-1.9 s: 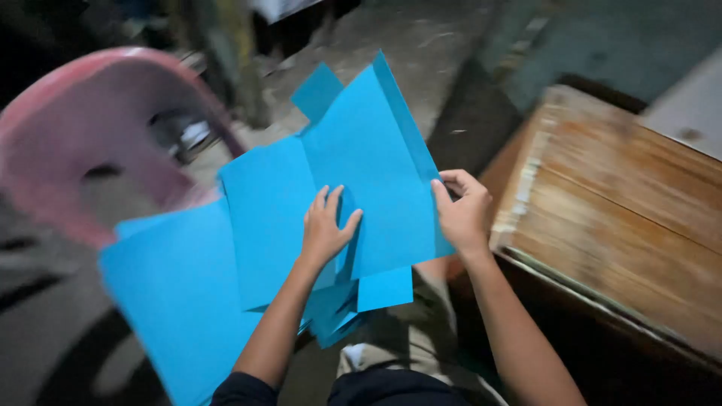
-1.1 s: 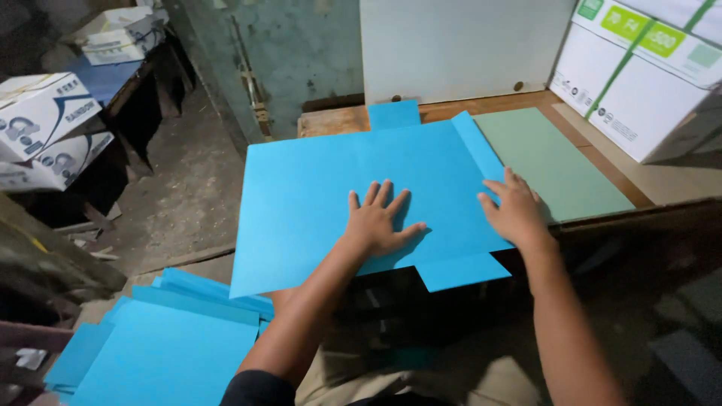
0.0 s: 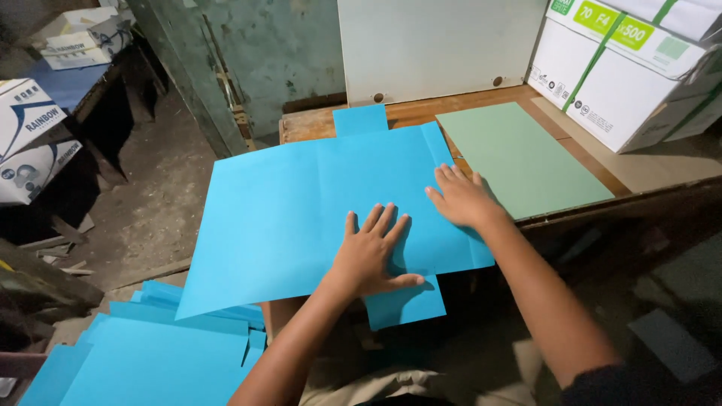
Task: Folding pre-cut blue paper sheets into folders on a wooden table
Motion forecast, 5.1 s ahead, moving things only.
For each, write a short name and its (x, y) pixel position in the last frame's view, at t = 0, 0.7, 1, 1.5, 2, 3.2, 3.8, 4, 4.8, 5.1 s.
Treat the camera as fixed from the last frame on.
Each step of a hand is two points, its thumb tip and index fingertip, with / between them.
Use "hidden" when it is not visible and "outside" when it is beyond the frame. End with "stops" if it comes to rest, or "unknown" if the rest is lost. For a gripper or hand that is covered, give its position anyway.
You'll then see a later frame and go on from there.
blue paper folder sheet: (336, 214) (338, 216) (340, 209) (333, 194) (331, 194) (327, 194) (328, 191) (328, 191) (308, 199) (308, 204)
left hand: (423, 282)/(408, 217) (426, 280)/(407, 217) (429, 256)/(405, 202) (416, 231)/(402, 196) (405, 280)/(405, 236) (386, 240)/(390, 223) (390, 238)/(393, 222) (391, 239)/(394, 222) (406, 257)/(409, 228) (419, 264)/(422, 233)
right hand: (426, 186)/(438, 172) (417, 163)/(426, 152) (425, 187)/(435, 171) (429, 186)/(436, 171) (429, 184)/(437, 171) (398, 234)/(408, 180) (436, 217)/(449, 184) (423, 218)/(444, 181) (412, 223)/(410, 229) (422, 217)/(414, 216)

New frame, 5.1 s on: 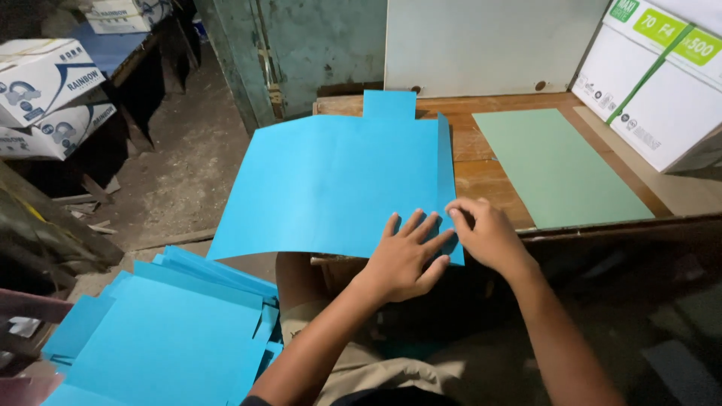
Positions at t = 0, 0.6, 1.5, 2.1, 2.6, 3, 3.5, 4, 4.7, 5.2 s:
blue paper folder sheet: (341, 186) (347, 186) (350, 186) (350, 184) (346, 186) (349, 187) (354, 186) (349, 188) (362, 214) (352, 222)
left hand: (446, 259)/(452, 228) (459, 246)/(454, 228) (453, 201)/(454, 186) (472, 250)/(457, 202) (441, 193)/(450, 177) (451, 162)/(450, 145) (451, 199)/(447, 174) (452, 203)/(447, 176) (480, 252)/(474, 226) (422, 193)/(418, 124)
right hand: (453, 212)/(445, 211) (450, 172)/(446, 159) (471, 219)/(459, 202) (456, 177)/(449, 163) (465, 189)/(454, 175) (462, 189)/(455, 179) (459, 174)/(452, 163) (446, 134)/(442, 125) (463, 160)/(461, 131) (434, 170)/(432, 158)

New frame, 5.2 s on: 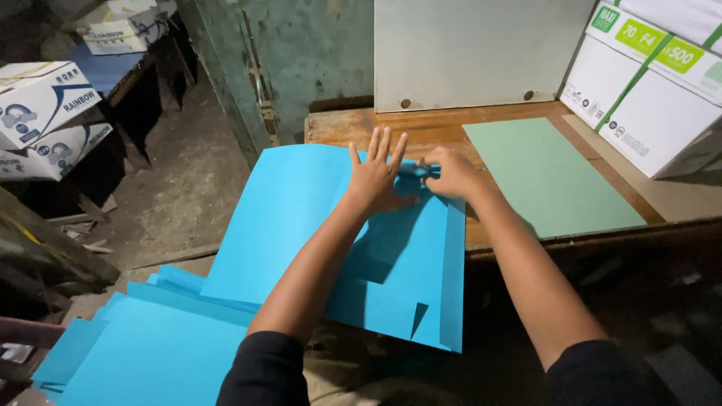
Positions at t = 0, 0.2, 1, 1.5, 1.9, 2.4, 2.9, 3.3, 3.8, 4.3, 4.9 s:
blue paper folder sheet: (344, 235) (342, 237) (333, 234) (334, 237) (334, 234) (333, 236) (345, 207) (350, 203) (349, 190) stops
left hand: (412, 204)/(406, 136) (416, 203)/(397, 156) (411, 202)/(391, 163) (412, 202)/(389, 160) (413, 202)/(388, 161) (419, 196)/(383, 158) (467, 239)/(462, 207) (470, 236)/(460, 210) (451, 205)/(443, 186) (376, 245)/(362, 220) (311, 245)/(280, 231)
right hand: (424, 180)/(422, 169) (407, 177)/(414, 173) (404, 177)/(402, 160) (404, 179)/(415, 163) (406, 177)/(416, 161) (434, 182)/(457, 176) (443, 167)/(449, 162) (463, 202)/(454, 191) (451, 185)/(444, 174) (445, 191)/(444, 181) (442, 190)/(444, 180)

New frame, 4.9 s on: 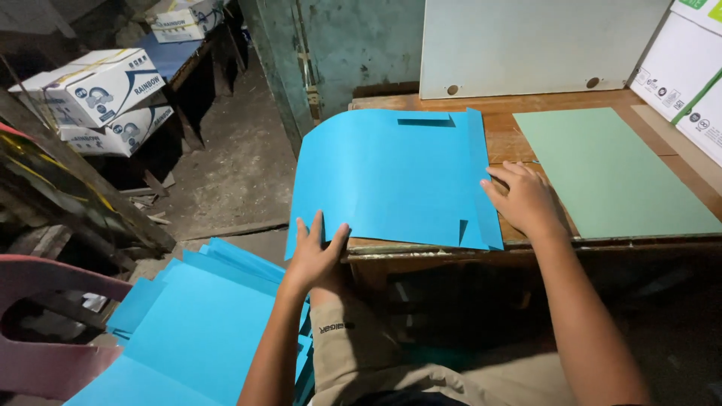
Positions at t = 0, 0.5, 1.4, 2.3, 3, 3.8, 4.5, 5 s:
blue paper folder sheet: (386, 178) (374, 175) (383, 169) (437, 172) (501, 180) (507, 179) (498, 181) (506, 184)
left hand: (349, 229)/(319, 213) (346, 222)/(362, 208) (361, 220)/(377, 209) (424, 254)/(416, 216) (442, 241)/(442, 207) (430, 148)/(413, 131) (465, 254)/(445, 208) (461, 256)/(452, 223)
right hand: (485, 182)/(488, 171) (486, 183)/(489, 171) (492, 183)/(489, 173) (484, 189)/(497, 172) (445, 210)/(454, 182) (445, 211)/(455, 182) (450, 204)/(456, 181) (420, 164)/(415, 151)

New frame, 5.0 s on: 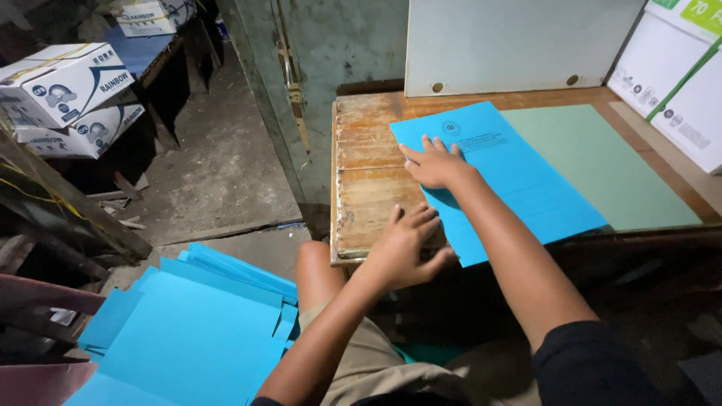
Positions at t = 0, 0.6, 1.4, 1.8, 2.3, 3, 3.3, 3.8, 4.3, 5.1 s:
blue paper folder sheet: (491, 178) (491, 182) (473, 158) (471, 160) (469, 161) (438, 203) (436, 201) (435, 197) (442, 235) (445, 235)
left hand: (452, 254)/(441, 220) (394, 184)/(405, 157) (414, 177)/(410, 159) (417, 178)/(409, 159) (432, 187)/(411, 158) (483, 290)/(477, 242) (486, 300)/(478, 240) (490, 260)/(474, 228) (475, 191)/(469, 168) (398, 182)/(388, 159)
right hand: (406, 160)/(400, 148) (420, 190)/(414, 171) (425, 209)/(418, 190) (440, 234)/(426, 213) (489, 199)/(495, 182) (484, 233)/(498, 223) (470, 198)/(494, 181) (472, 155)/(490, 139) (478, 188)/(495, 167) (438, 189)/(451, 164)

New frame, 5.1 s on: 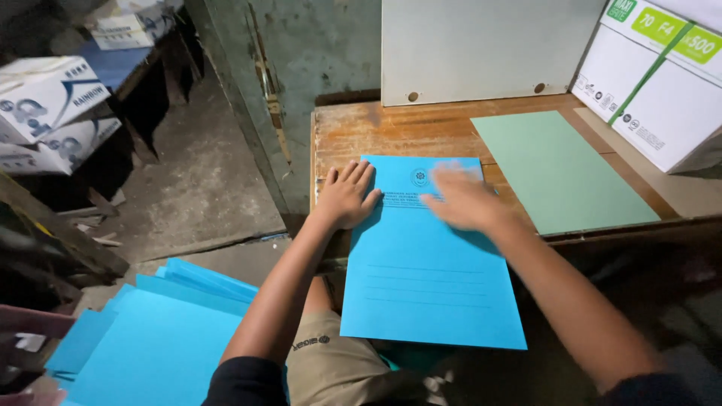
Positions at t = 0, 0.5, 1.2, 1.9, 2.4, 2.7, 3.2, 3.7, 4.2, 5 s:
blue paper folder sheet: (429, 242) (430, 242) (428, 242) (393, 173) (393, 172) (386, 174) (387, 173) (424, 211) stops
left hand: (381, 191)/(372, 168) (378, 192)/(371, 169) (440, 285)/(434, 234) (399, 187)/(385, 164) (388, 251)/(385, 215) (389, 255)/(387, 215) (390, 254)/(388, 216) (432, 250)/(430, 221) (392, 200)/(379, 175) (397, 202)/(388, 176)
right hand: (421, 197)/(433, 173) (417, 173)/(438, 153) (449, 183)/(469, 165) (413, 226)/(410, 197) (414, 220)/(420, 195) (401, 216)/(426, 189) (405, 186)/(429, 163) (443, 234)/(473, 208) (414, 240)/(432, 209) (434, 182)/(456, 158)

